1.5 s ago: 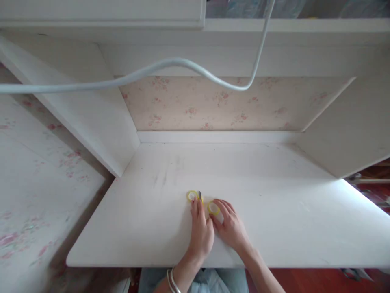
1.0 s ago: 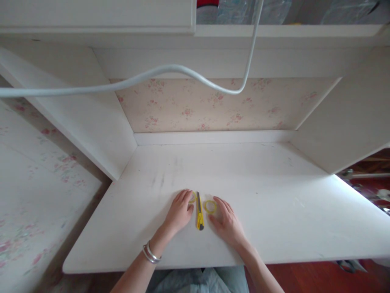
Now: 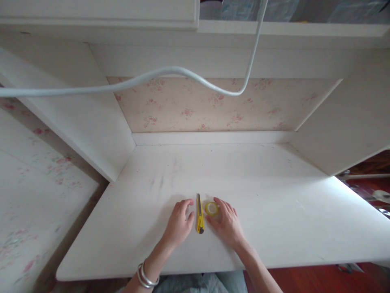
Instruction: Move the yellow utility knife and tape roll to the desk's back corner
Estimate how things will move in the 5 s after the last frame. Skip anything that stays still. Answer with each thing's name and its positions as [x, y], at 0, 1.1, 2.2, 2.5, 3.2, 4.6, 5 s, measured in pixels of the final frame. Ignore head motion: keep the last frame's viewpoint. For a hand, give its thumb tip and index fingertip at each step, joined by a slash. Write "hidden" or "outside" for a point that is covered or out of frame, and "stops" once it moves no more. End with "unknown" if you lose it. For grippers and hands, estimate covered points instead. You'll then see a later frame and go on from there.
yellow tape roll: [211, 208] [214, 207] [216, 208] [222, 205] [256, 194] stops
yellow tape roll: [211, 212] [213, 210] [215, 211] [221, 208] [254, 196] stops
left hand: [192, 213]/[195, 203] [187, 224]/[191, 219] [187, 225]/[191, 220] [187, 225]/[191, 221] [195, 221]/[192, 226] [221, 207]/[213, 217] [202, 209]/[190, 214]
right hand: [211, 217]/[214, 200] [214, 213]/[214, 199] [213, 211]/[217, 199] [220, 208]/[224, 197] [250, 195]/[260, 188] [258, 216]/[256, 213] [202, 207]/[198, 206]

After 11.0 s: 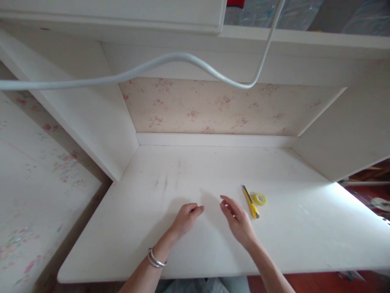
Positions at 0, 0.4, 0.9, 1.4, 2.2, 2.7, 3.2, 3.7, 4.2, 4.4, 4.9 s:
yellow utility knife: [250, 202] [250, 202] [225, 196] [223, 191] [161, 168] [155, 162] [150, 166] [155, 161] [152, 155] [150, 159] [150, 159]
yellow tape roll: [260, 199] [260, 199] [232, 201] [220, 199] [173, 173] [152, 162] [154, 157] [154, 157] [151, 152] stops
yellow tape roll: [258, 201] [258, 201] [231, 204] [218, 204] [163, 175] [154, 173] [154, 173] [154, 170] [154, 164] stops
left hand: [204, 207]/[195, 218] [206, 210]/[195, 219] [210, 212]/[209, 206] [220, 209]/[223, 194] [169, 176]/[165, 172] [157, 164]/[153, 159] [153, 158]/[153, 156] [154, 168]/[155, 160] [155, 160]/[155, 151] [164, 167]/[165, 159] [213, 212]/[219, 207]
right hand: [223, 206]/[220, 199] [267, 207]/[264, 188] [232, 206]/[230, 194] [227, 208]/[227, 194] [226, 201]/[225, 199] [224, 199]/[222, 199] [224, 198]/[222, 199] [222, 198]/[221, 199] [223, 199]/[221, 199] [221, 200]/[218, 199] [201, 218]/[196, 202]

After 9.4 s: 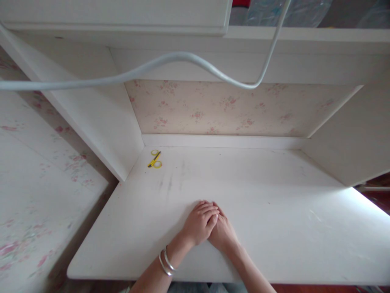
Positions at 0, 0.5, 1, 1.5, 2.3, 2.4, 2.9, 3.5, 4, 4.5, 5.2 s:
yellow utility knife: [154, 160] [154, 160] [154, 160] [154, 160] [154, 160] [154, 160] [161, 154] [192, 183] [218, 215] [211, 211] [211, 211]
yellow tape roll: [155, 152] [155, 152] [155, 152] [155, 152] [155, 152] [155, 152] [155, 152] [185, 176] [197, 194] [196, 197] [216, 210]
yellow tape roll: [158, 164] [158, 164] [158, 164] [158, 164] [158, 164] [158, 165] [159, 165] [189, 195] [221, 225] [216, 214] [217, 216]
left hand: [216, 215]/[223, 213] [216, 215]/[223, 213] [216, 215]/[223, 213] [217, 215]/[223, 214] [177, 174]/[181, 168] [165, 163]/[167, 156] [159, 162]/[159, 154] [187, 193]/[189, 182] [212, 230]/[211, 206] [193, 205]/[199, 197] [214, 221]/[214, 203]
right hand: [205, 223]/[198, 205] [206, 222]/[198, 205] [205, 222]/[198, 205] [205, 222]/[199, 205] [202, 216]/[196, 207] [202, 216]/[196, 207] [202, 213]/[196, 206] [206, 213]/[200, 209] [228, 230]/[219, 218] [224, 218]/[217, 211] [225, 221]/[224, 209]

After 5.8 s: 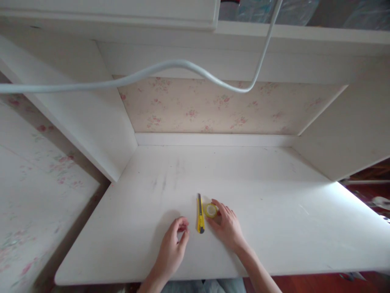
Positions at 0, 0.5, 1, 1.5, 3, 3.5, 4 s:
yellow utility knife: [200, 214] [200, 214] [200, 214] [200, 214] [200, 214] [215, 210] [258, 201]
yellow tape roll: [211, 210] [211, 210] [211, 211] [212, 209] [263, 198] [261, 200] [261, 200]
yellow tape roll: [210, 212] [210, 213] [210, 214] [211, 212] [262, 200] [259, 202] [259, 202]
left hand: [187, 231]/[188, 223] [189, 229]/[191, 223] [190, 229]/[192, 224] [190, 229]/[192, 224] [193, 229]/[196, 227] [208, 220]/[202, 225] [254, 209]/[246, 210]
right hand: [211, 218]/[212, 202] [211, 218]/[213, 203] [209, 219]/[212, 202] [211, 217]/[212, 202] [257, 201]/[268, 193] [269, 217]/[275, 212] [275, 219]/[275, 215]

